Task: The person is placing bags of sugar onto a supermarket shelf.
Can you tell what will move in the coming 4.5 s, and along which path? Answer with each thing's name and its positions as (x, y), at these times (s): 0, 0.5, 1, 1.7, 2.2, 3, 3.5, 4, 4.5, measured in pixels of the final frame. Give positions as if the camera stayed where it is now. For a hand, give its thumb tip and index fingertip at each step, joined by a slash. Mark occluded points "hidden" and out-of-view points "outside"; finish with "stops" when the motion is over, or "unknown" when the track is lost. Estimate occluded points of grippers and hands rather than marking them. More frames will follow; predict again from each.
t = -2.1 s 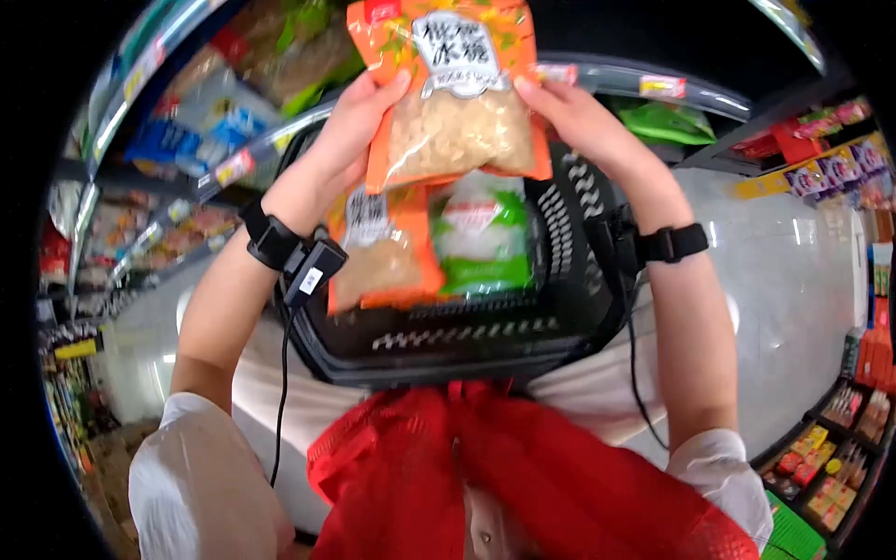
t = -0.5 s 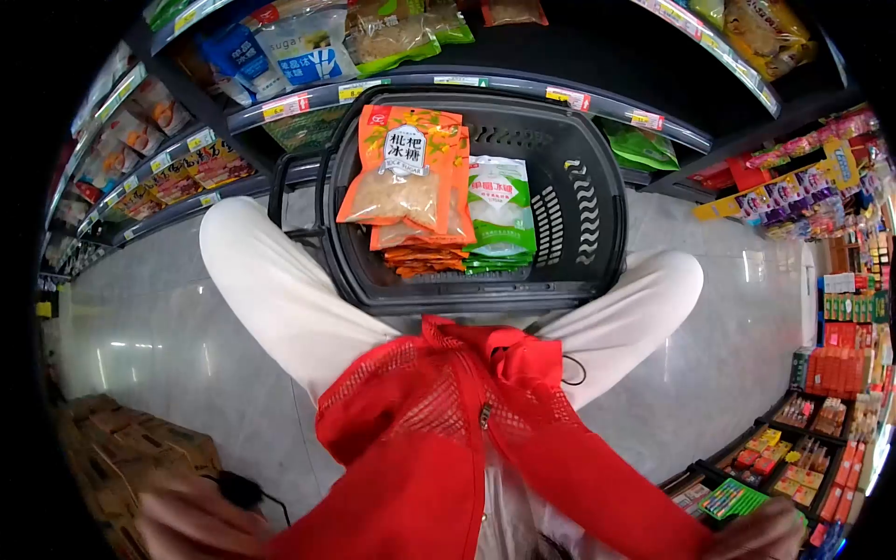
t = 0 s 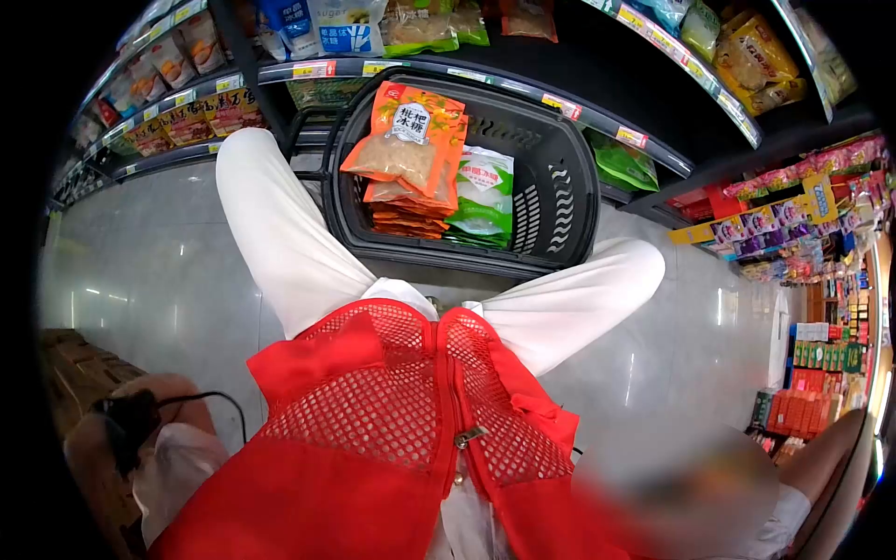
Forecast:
orange rock sugar bag: (403, 140) (403, 140) (403, 140) (400, 138) (425, 148) (475, 131) (476, 127) (457, 136) (463, 143)
orange rock sugar bag: (448, 165) (448, 165) (448, 165) (448, 165) hidden hidden hidden (458, 166) (432, 114)

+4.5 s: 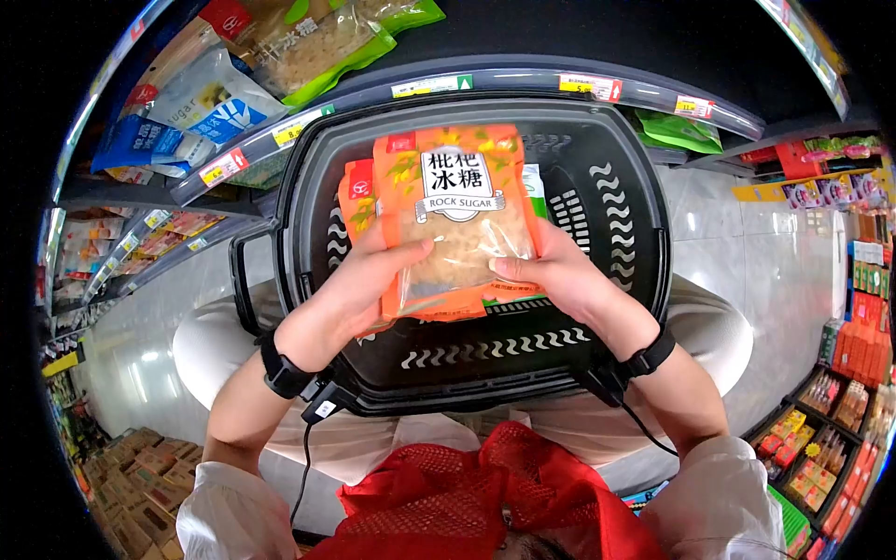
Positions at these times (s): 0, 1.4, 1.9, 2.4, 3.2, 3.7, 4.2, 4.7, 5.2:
orange rock sugar bag: (458, 213) (567, 157) (436, 245) (407, 230) (399, 222) (401, 231) (394, 244) stops
orange rock sugar bag: (388, 210) (406, 241) (348, 258) hidden hidden hidden hidden hidden hidden
left hand: (433, 239)/(443, 209) (406, 323)/(435, 255) (350, 277)/(362, 236) (389, 309)/(385, 222) (387, 316)/(397, 226) (386, 332)/(384, 244) (353, 304)/(346, 213) (348, 299)/(344, 202) (346, 303)/(337, 221)
right hand: (494, 255)/(483, 216) (616, 150)/(585, 133) (450, 226)/(437, 216) (400, 215)/(400, 197) (413, 174)/(455, 177) (376, 238)/(368, 202) (365, 273)/(356, 214) (355, 274)/(354, 204) (451, 220)/(477, 154)

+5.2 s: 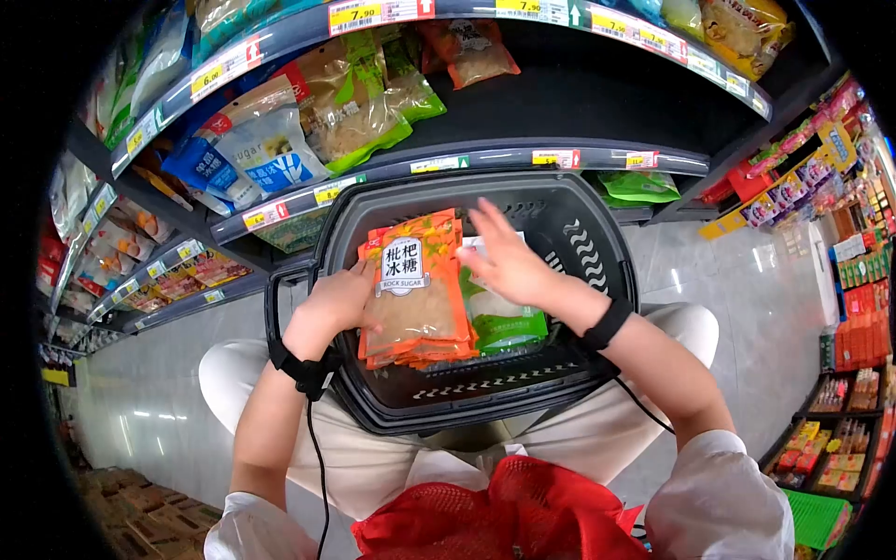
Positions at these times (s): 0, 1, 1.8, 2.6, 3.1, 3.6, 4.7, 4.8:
orange rock sugar bag: (473, 50) (481, 49) (491, 108) (384, 195) (373, 251) (448, 265) (451, 225) (449, 215)
left hand: (373, 328)/(369, 262) (468, 62)/(446, 65) (477, 100)/(472, 100) (370, 186)/(377, 159) (359, 245)/(361, 223) (439, 258)/(448, 235) (439, 259)/(451, 269) (437, 258)/(447, 266)
right hand: (462, 250)/(477, 207) (608, 163)/(582, 175) (559, 186)/(542, 196) (394, 535)/(374, 519) (409, 558)/(393, 548) (413, 530)/(408, 529) (498, 252)/(484, 258) (494, 251)/(483, 251)

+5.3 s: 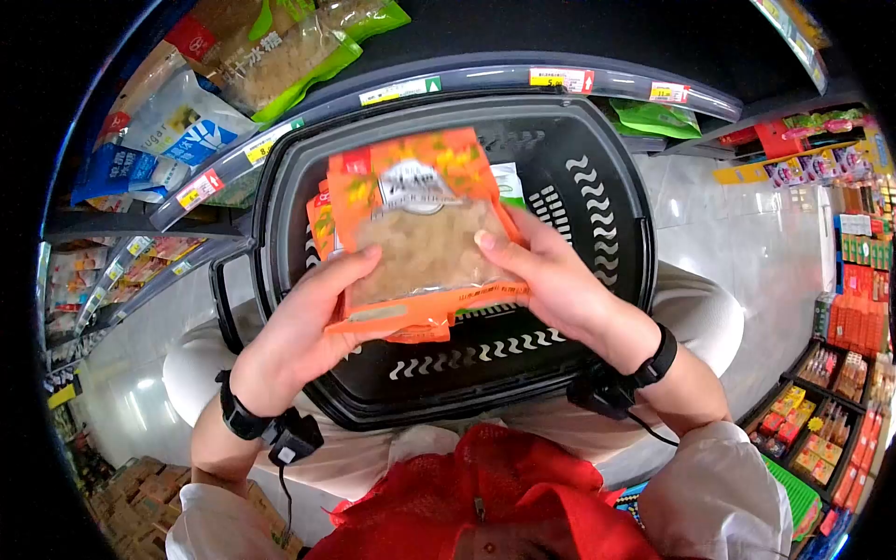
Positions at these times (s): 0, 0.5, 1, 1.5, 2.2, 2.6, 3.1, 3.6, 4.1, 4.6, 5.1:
orange rock sugar bag: (333, 231) (333, 231) (333, 231) (333, 231) (333, 231) (333, 231) (333, 231) (373, 253) (415, 241) (579, 202) (620, 210)
orange rock sugar bag: (420, 224) (424, 208) (433, 237) (555, 245) (567, 213) (550, 209) (548, 214) (547, 201) (551, 214) (555, 227) (559, 240)
left hand: (374, 247)/(403, 237) (409, 291)/(422, 242) (409, 263)/(418, 243) (405, 253)/(408, 215) (333, 182)/(362, 178) (315, 190)/(349, 185) (334, 223)/(322, 220) (347, 231)/(320, 208) (377, 225)/(387, 189) (359, 185)/(372, 141) (421, 230)/(433, 174)
right hand: (480, 224)/(466, 207) (491, 283)/(462, 213) (501, 210)/(527, 148) (663, 196)/(663, 199) (587, 188)/(594, 186) (566, 199)/(569, 193) (565, 203)/(566, 187) (545, 224)/(538, 219) (504, 197)/(522, 146) (634, 175)/(634, 182) (649, 197)/(660, 205)

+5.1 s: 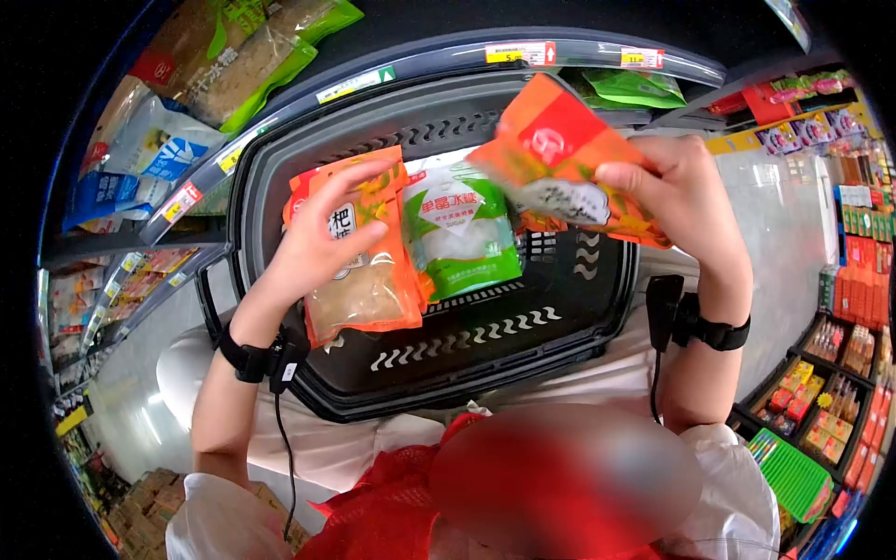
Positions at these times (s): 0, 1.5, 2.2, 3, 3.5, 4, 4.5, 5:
orange rock sugar bag: (571, 175) (587, 137) (548, 179) (527, 186) (547, 167) (382, 117) (370, 152) (392, 184)
left hand: (373, 217)/(381, 161) (250, 184)/(295, 148) (268, 188)/(310, 160) (264, 191)/(308, 165) (279, 188)/(322, 169) (201, 264)/(275, 147) (213, 196)/(262, 162) (292, 225)/(310, 191)
right hand: (605, 158)/(622, 167) (633, 145)/(631, 125) (562, 178)/(584, 168) (516, 182)/(531, 172) (563, 154)/(570, 141) (559, 122)/(481, 96) (423, 186)/(446, 156) (461, 170)/(447, 142)

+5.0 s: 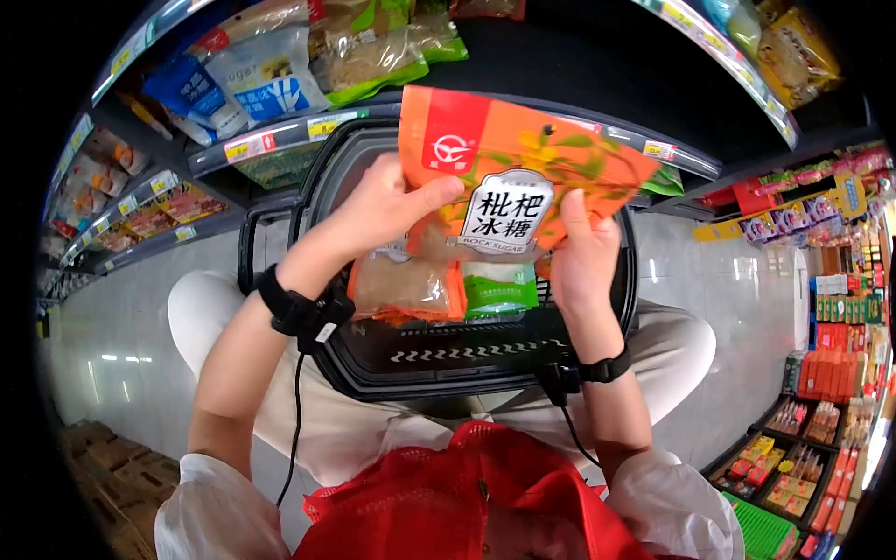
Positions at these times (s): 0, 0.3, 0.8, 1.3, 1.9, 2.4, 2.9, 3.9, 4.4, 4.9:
orange rock sugar bag: (507, 189) (515, 252) (545, 231) (530, 240) (538, 230) (567, 227) (555, 234) (551, 236) (551, 231) (539, 219)
orange rock sugar bag: (403, 269) (403, 269) (403, 269) (403, 269) (403, 269) (403, 269) (403, 269) (403, 269) (403, 269) (411, 250)
left hand: (461, 180)/(465, 167) (491, 190)/(495, 192) (566, 215)/(555, 219) (555, 193)/(543, 207) (557, 237)/(540, 221) (566, 212)/(569, 223) (524, 187)/(527, 205) (445, 161)/(466, 178) (396, 112)/(417, 121) (365, 173)/(367, 150)
right hand: (570, 190)/(558, 173) (558, 224)/(534, 218) (549, 246)/(539, 235) (504, 264)/(498, 268) (506, 256)/(513, 259) (561, 220)/(548, 221) (545, 225)/(536, 227) (541, 263)/(522, 240) (529, 257)/(516, 238) (469, 201)/(475, 198)

